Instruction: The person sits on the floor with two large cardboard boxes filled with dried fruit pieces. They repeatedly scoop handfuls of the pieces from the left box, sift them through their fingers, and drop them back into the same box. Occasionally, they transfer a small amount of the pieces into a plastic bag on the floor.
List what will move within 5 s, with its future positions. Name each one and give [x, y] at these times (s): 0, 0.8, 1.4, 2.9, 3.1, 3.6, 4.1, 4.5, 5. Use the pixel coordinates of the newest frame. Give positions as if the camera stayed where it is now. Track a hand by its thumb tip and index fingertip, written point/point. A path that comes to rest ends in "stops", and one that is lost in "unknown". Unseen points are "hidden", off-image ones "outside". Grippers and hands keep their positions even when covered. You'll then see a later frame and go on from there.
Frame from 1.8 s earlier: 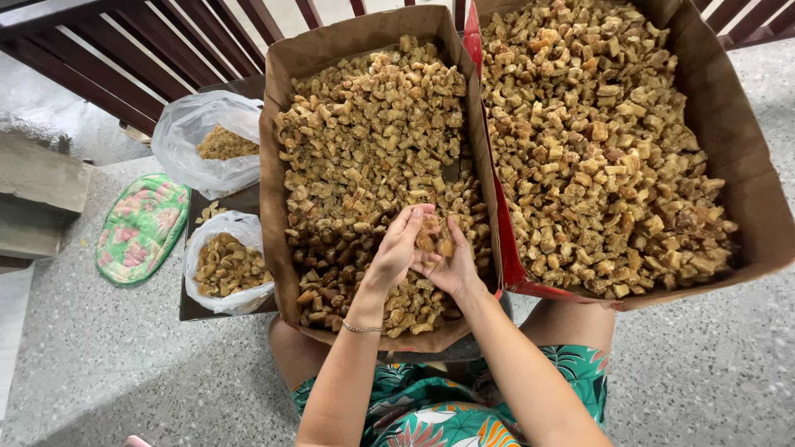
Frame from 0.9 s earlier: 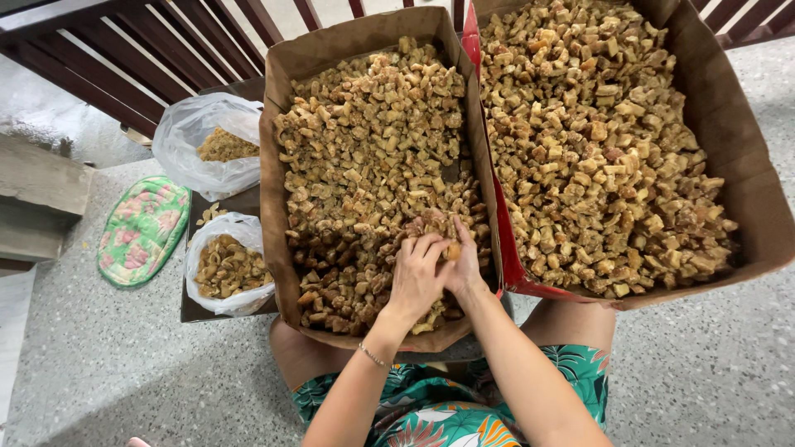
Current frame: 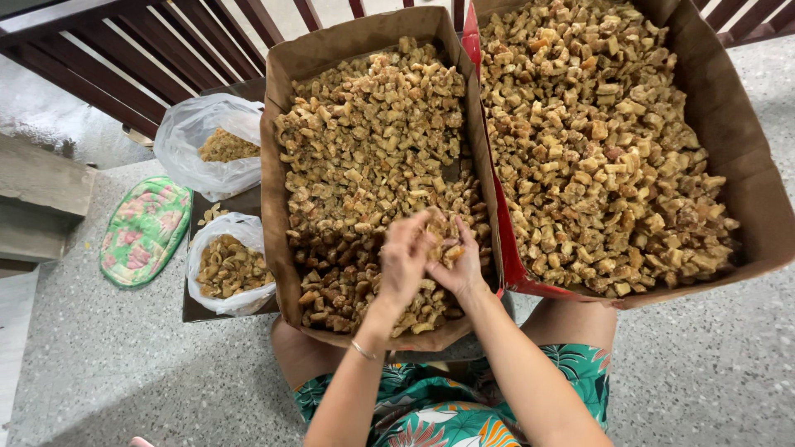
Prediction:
handful of dried fruit pieces: [445, 240] [433, 249] [445, 252] [436, 246] [435, 245] [433, 245] [434, 246] [600, 183] hidden
left hand: [433, 234]/[434, 214] [414, 222]/[418, 218] [422, 242]/[445, 229] [414, 233]/[419, 230] [405, 236]/[408, 235] [404, 250]/[402, 235] [395, 244]/[395, 225] [407, 315]/[364, 268] [396, 303]/[384, 276]
right hand: [461, 215]/[430, 218] [440, 223]/[426, 226] [462, 213]/[433, 222] [452, 217]/[435, 222] [455, 215]/[435, 219] [450, 218]/[426, 214] [448, 218]/[427, 217] [640, 154]/[615, 157] [523, 163]/[518, 172]

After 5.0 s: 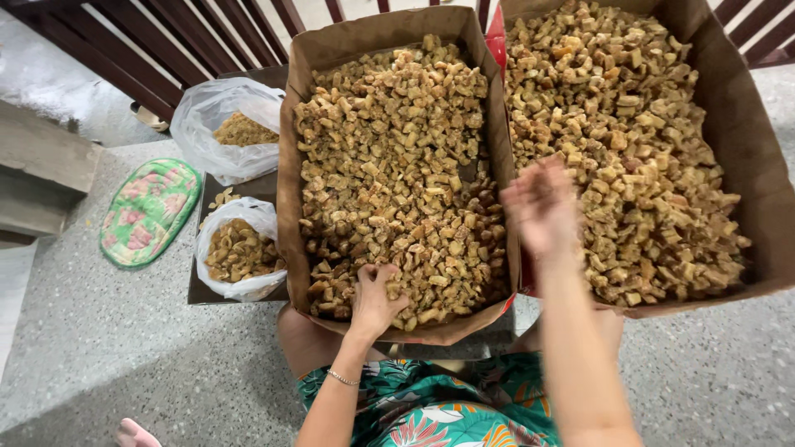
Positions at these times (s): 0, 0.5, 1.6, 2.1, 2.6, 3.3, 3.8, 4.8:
handful of dried fruit pieces: hidden [431, 234] [451, 235] [456, 240] [452, 241] [447, 239] [447, 240] [456, 239]
left hand: [405, 296]/[395, 269] [433, 232]/[424, 212] [451, 258]/[451, 259] [441, 238]/[443, 224] [451, 234]/[451, 224] [434, 226]/[440, 224] [402, 197]/[417, 207] [448, 224]/[449, 219]
right hand: [549, 166]/[543, 175] [467, 211]/[433, 208] [477, 210]/[446, 210] [483, 208]/[442, 199] [475, 213]/[441, 214] [466, 213]/[442, 219] [471, 224]/[446, 208] [483, 215]/[451, 205]

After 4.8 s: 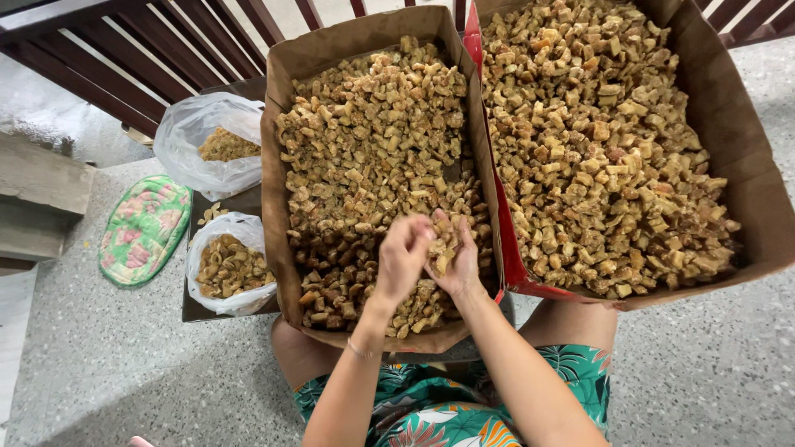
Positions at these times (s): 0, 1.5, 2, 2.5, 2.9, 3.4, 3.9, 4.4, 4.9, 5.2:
handful of dried fruit pieces: [442, 243] [533, 202] hidden hidden hidden hidden hidden hidden hidden hidden
handful of dried fruit pieces: hidden hidden hidden hidden hidden [437, 234] [433, 241] [433, 250] [456, 236] [456, 230]
left hand: [430, 231]/[431, 225] [371, 264]/[360, 245] [453, 295]/[428, 237] [436, 307]/[414, 267] [420, 277]/[419, 257] [416, 224]/[433, 220] [415, 234]/[429, 219] [421, 252]/[427, 235] [393, 240]/[400, 228] [452, 309]/[449, 276]
right hand: [467, 217]/[434, 210] [563, 184]/[542, 179] [587, 178]/[600, 167] [455, 214]/[447, 206] [462, 213]/[450, 207] [462, 210]/[427, 205] [459, 210]/[413, 215] [455, 214]/[412, 216] [475, 207]/[445, 198] [481, 208]/[456, 196]

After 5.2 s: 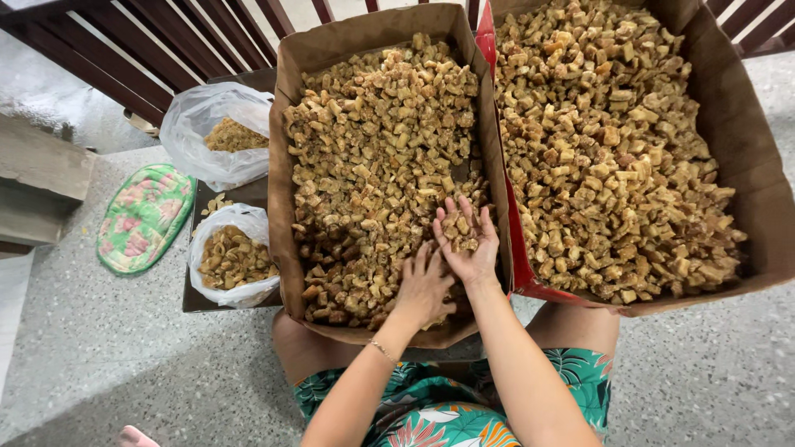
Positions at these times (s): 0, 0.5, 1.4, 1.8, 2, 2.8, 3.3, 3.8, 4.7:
handful of dried fruit pieces: [461, 230] [450, 241] [442, 241] [444, 235] [454, 231] [444, 240] [439, 240] [469, 230] hidden
left hand: [454, 309]/[452, 276] [380, 254]/[379, 245] [437, 211]/[443, 200] [391, 208]/[397, 200] [425, 276]/[422, 251] [428, 225]/[445, 219] [421, 207]/[432, 194] [397, 258]/[410, 249] [403, 276]/[406, 247]
right hand: [487, 209]/[462, 197] [476, 210]/[446, 201] [462, 219]/[437, 212] [467, 213]/[442, 202] [475, 213]/[455, 201] [464, 219]/[436, 212] [464, 219]/[436, 210] [487, 209]/[474, 202] [443, 214]/[433, 213]

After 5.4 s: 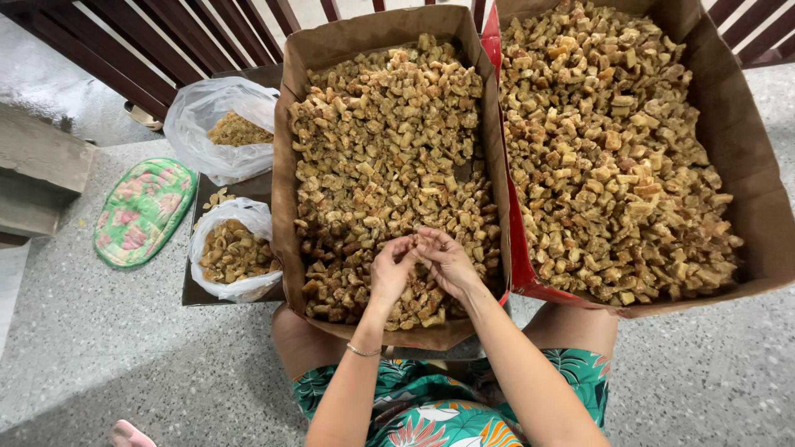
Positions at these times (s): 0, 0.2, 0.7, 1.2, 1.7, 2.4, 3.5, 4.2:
left hand: [414, 252]/[407, 240] [407, 247]/[411, 235] [366, 279]/[333, 256] [433, 312]/[402, 268] [411, 268]/[400, 232] [420, 228]/[428, 212] [427, 240]/[426, 237] [400, 218]/[435, 232]
right hand: [423, 245]/[419, 231] [426, 242]/[422, 228] [450, 223]/[437, 225] [460, 219]/[444, 218] [475, 211]/[444, 203] [469, 209]/[431, 207] [454, 215]/[427, 207] [461, 213]/[422, 211]

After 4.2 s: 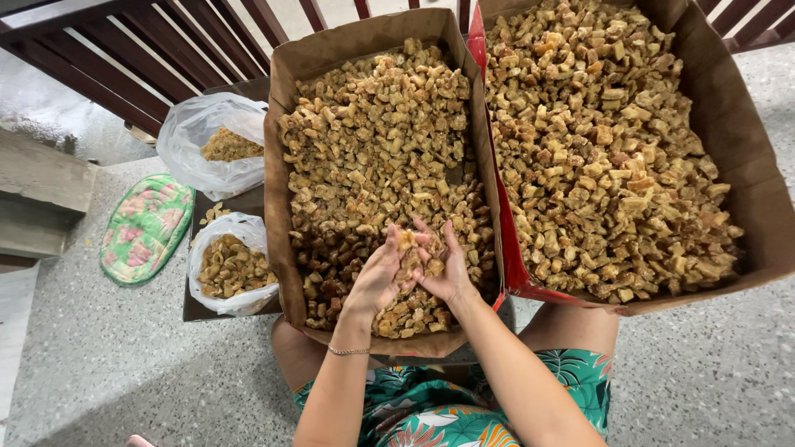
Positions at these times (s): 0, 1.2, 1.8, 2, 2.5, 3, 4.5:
handful of dried fruit pieces: [422, 255] [435, 248] [430, 250] [431, 250] [591, 190] hidden hidden
left hand: [389, 230]/[425, 242] [423, 233]/[416, 247] [412, 232]/[420, 213] [393, 230]/[398, 212] [423, 258]/[411, 234] [491, 276]/[486, 224] [394, 228]/[397, 219]
right hand: [452, 220]/[413, 220] [456, 221]/[430, 221] [446, 225]/[420, 221] [444, 226]/[425, 224] [624, 164]/[611, 164] [589, 166]/[595, 157] [442, 228]/[408, 227]

